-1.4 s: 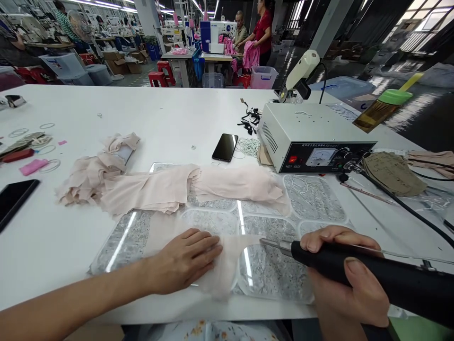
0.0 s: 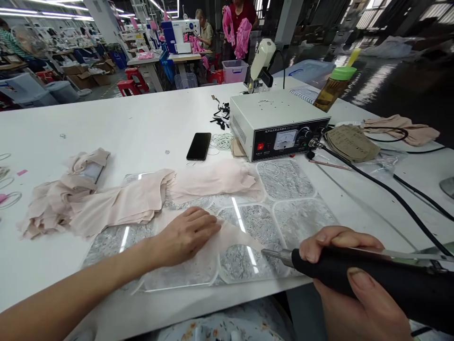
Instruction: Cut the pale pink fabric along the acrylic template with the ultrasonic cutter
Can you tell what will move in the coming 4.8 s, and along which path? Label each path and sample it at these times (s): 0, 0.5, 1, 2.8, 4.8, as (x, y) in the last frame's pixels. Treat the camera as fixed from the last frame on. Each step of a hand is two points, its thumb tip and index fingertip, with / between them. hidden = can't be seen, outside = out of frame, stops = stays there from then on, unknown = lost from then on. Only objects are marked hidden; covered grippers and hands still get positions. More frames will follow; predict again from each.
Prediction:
black handheld ultrasonic cutter: (370, 277) (391, 285) (362, 275) (354, 274) hidden
pale pink sheer fabric piece: (206, 244) (210, 239) (204, 236) stops
left hand: (211, 233)/(223, 228) (213, 246)/(227, 239) (236, 273)/(242, 246) (244, 282)/(244, 248) (241, 281)/(246, 249)
right hand: (353, 267)/(338, 248) (384, 282)/(357, 260) (363, 275)/(345, 258) (363, 287)/(340, 261) unknown

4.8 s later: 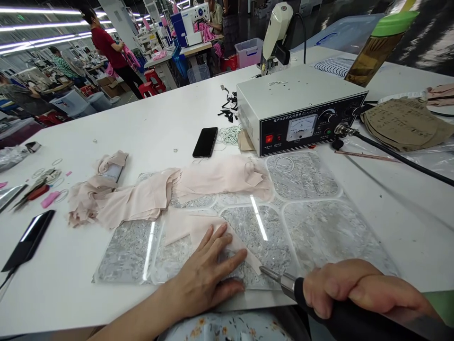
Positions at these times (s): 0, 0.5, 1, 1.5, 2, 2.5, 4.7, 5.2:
black handheld ultrasonic cutter: hidden hidden (357, 311) (349, 278) (346, 273) (353, 303) hidden hidden

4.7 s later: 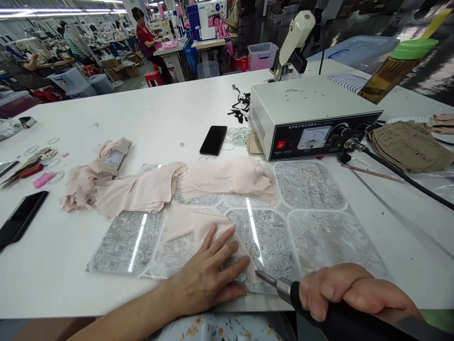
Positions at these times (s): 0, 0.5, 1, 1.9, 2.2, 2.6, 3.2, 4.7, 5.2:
black handheld ultrasonic cutter: hidden hidden (346, 293) (332, 274) (328, 269) (321, 262) (312, 257) hidden (414, 340)
pale pink sheer fabric piece: (207, 233) (207, 233) (205, 234) (203, 233) (203, 232) (202, 232) (203, 231) (211, 242) (212, 255)
left hand: (242, 290)/(249, 262) (243, 288)/(248, 264) (244, 291)/(248, 264) (243, 290)/(248, 263) (244, 290)/(247, 263) (243, 290)/(247, 263) (244, 291)/(248, 264) (223, 218)/(217, 226) (222, 247)/(236, 239)

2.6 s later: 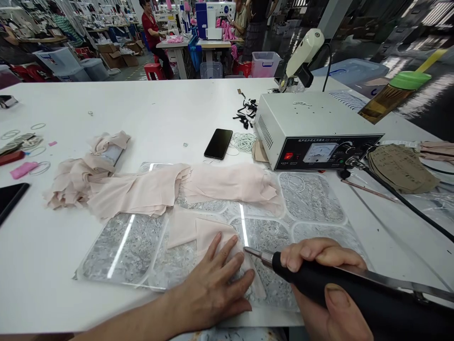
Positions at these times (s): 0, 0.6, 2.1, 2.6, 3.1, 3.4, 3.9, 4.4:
black handheld ultrasonic cutter: (353, 289) (343, 283) hidden outside outside outside outside outside
pale pink sheer fabric piece: (206, 240) (207, 239) (216, 251) (218, 266) (226, 278) (227, 270) (230, 269) (224, 275)
left hand: (249, 304)/(253, 275) (250, 306)/(254, 276) (229, 226)/(222, 234) (230, 258)/(242, 249) (244, 258)/(259, 251) (251, 248)/(252, 251) (250, 245)/(250, 251) (249, 266)/(265, 271)
right hand: (331, 282)/(323, 268) (318, 268)/(313, 256) unknown

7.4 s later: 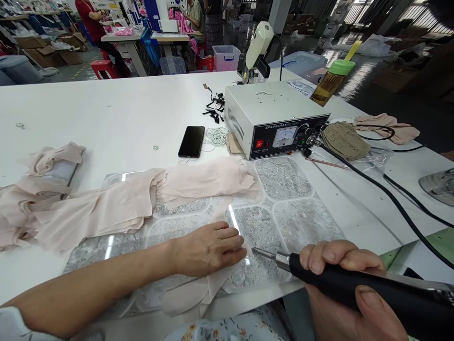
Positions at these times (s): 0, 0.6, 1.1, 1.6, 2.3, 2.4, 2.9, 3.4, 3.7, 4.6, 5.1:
black handheld ultrasonic cutter: (369, 288) (371, 293) (392, 297) (398, 296) (386, 286) (381, 281) (368, 272) (367, 270) (358, 266) (371, 295) (369, 292)
pale pink sheer fabric piece: (209, 274) (209, 274) (212, 275) (213, 277) (212, 277) (211, 277) (212, 278) (212, 279) (213, 279) (222, 287) (221, 284)
left hand: (238, 256)/(246, 254) (237, 257)/(245, 254) (238, 257)/(248, 252) (234, 257)/(246, 250) (235, 257)/(246, 248) (235, 256)/(246, 247) (234, 257)/(245, 247) (233, 256)/(242, 248) (232, 257)/(241, 249) (232, 271)/(240, 261) (227, 265)/(233, 257)
right hand: (365, 285)/(351, 269) (364, 288)/(349, 274) (368, 287)/(352, 270) (372, 283)/(354, 271) (371, 280)/(352, 262) (365, 275)/(347, 256) (344, 264)/(330, 251) (335, 257)/(325, 246) (321, 253)/(313, 241) (348, 283)/(336, 275) (347, 281)/(336, 271)

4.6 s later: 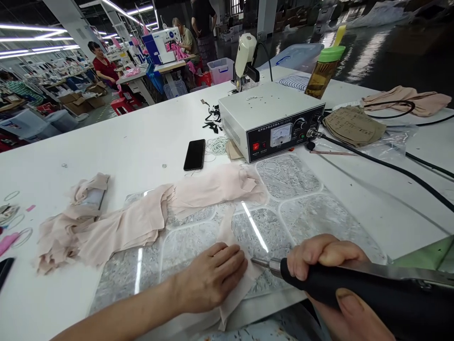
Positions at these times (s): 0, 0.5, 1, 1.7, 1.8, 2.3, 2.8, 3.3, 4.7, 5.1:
black handheld ultrasonic cutter: (363, 289) (360, 286) (336, 269) (334, 266) (334, 266) (339, 273) (357, 295) (351, 294) (339, 295) (336, 294)
pale pink sheer fabric piece: (231, 292) (231, 289) (230, 287) (230, 286) (230, 286) (230, 286) (228, 285) (227, 280) stops
left hand: (239, 275)/(248, 265) (235, 270)/(241, 261) (236, 269)/(242, 261) (236, 270)/(241, 263) (236, 270)/(240, 262) (234, 270)/(240, 263) (228, 263)/(238, 254) (227, 257)/(233, 253) (235, 251)/(222, 253) (235, 250)/(225, 253)
right hand: (338, 278)/(329, 270) (337, 276)/(327, 267) (314, 263)/(305, 249) (307, 258)/(300, 246) (307, 257)/(299, 245) (308, 263)/(300, 253) (327, 287)/(312, 270) (320, 282)/(315, 275) (323, 295)/(316, 284) unknown

